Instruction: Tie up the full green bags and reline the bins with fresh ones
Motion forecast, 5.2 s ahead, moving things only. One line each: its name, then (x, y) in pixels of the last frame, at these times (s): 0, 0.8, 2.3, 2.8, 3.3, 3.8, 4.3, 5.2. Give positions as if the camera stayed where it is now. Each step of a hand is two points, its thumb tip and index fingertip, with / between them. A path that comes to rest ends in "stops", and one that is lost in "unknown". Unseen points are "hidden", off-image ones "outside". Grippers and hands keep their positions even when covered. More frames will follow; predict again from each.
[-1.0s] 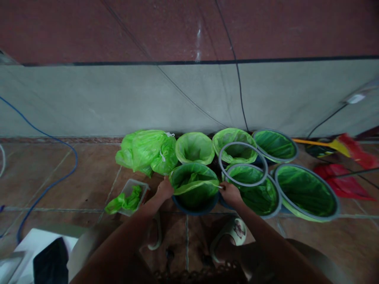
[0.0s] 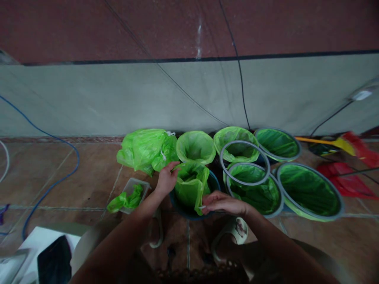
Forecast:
green drawstring trash bag: (192, 187) (200, 194) (202, 190) (201, 186) (201, 185) (200, 183) (200, 189) (201, 188)
right hand: (206, 210)/(206, 215) (219, 186)/(223, 178) (227, 187)/(227, 185) (222, 185)/(217, 179) (227, 193)/(228, 192) (223, 195)/(221, 192) (220, 181)/(221, 174) (215, 181)/(210, 181)

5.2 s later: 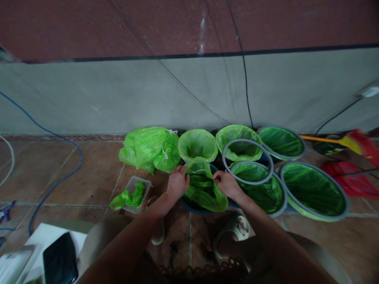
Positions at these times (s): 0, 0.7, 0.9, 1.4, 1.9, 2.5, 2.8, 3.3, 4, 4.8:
green drawstring trash bag: (203, 187) (200, 192) (199, 191) (198, 192) (204, 193) (205, 193) (210, 188) (210, 189) (212, 188) (214, 181)
left hand: (187, 176)/(189, 169) (194, 177)/(194, 178) (193, 170)/(197, 173) (205, 177)/(203, 176) (207, 181)/(206, 181) (207, 182)/(206, 183) (202, 183)/(201, 189) (195, 200)/(201, 198) (193, 190)/(194, 192) (204, 186)/(199, 193)
right hand: (217, 180)/(213, 179) (210, 192)/(201, 186) (210, 196)/(202, 194) (208, 196)/(202, 196) (208, 181)/(207, 183) (211, 178)/(208, 181) (229, 157)/(228, 160) (220, 166)/(221, 164) (216, 169)/(218, 166) (208, 189)/(206, 182)

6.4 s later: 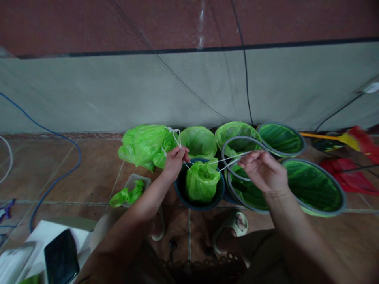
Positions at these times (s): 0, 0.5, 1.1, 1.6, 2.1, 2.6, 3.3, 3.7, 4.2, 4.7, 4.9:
green drawstring trash bag: (202, 181) (201, 185) (199, 188) (201, 190) (199, 191) (198, 189) (199, 193) (200, 191) (200, 190) (199, 187) (199, 186)
left hand: (186, 146)/(189, 153) (199, 167)/(201, 173) (201, 171)/(201, 180) (212, 181)/(211, 190) (206, 172)/(203, 185) (203, 174)/(205, 177) (205, 180)/(206, 180) (204, 177)/(202, 177) (203, 175)/(198, 177) (196, 166)/(194, 177) (189, 154)/(192, 165)
right hand: (262, 150)/(252, 157) (213, 169)/(213, 172) (212, 175)/(208, 180) (210, 167)/(207, 167) (206, 176)/(203, 179) (210, 186)/(214, 193) (202, 183)/(200, 182) (203, 180)/(201, 180) (211, 172)/(207, 175) (220, 169)/(217, 170) (221, 169)/(219, 170)

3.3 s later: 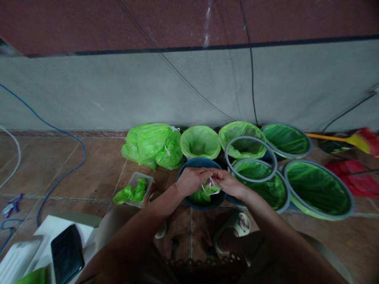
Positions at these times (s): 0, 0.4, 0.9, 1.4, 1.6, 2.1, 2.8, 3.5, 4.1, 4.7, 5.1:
green drawstring trash bag: (202, 192) (204, 191) (203, 189) (202, 186) (202, 185) (202, 185) (200, 186) stops
left hand: (208, 180)/(210, 180) (208, 177)/(206, 177) (207, 174)/(201, 177) (200, 166)/(197, 176) (193, 153)/(196, 165) (181, 158)/(185, 157) (193, 149)/(202, 158) (209, 174)/(211, 171) (208, 174)/(208, 177) (209, 171)/(208, 178) (206, 168)/(207, 173)
right hand: (206, 182)/(204, 182) (206, 180)/(205, 179) (214, 172)/(210, 175) (224, 169)/(221, 170) (225, 169)/(222, 170) (228, 173)/(226, 177) (211, 165)/(214, 170) (205, 168)/(208, 175) (210, 163)/(205, 166) (208, 165)/(205, 171) (207, 170)/(210, 176)

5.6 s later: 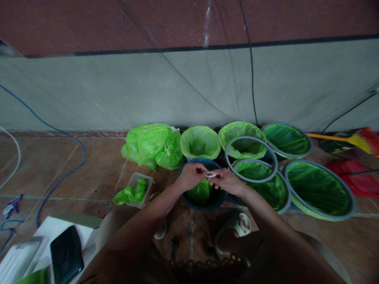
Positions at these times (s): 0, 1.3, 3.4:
green drawstring trash bag: (200, 191) (201, 191) (159, 140)
left hand: (207, 174)/(208, 175) (204, 169)/(207, 163) (153, 142)/(146, 131)
right hand: (204, 179)/(209, 184) (206, 172)/(206, 175) (157, 87)/(168, 86)

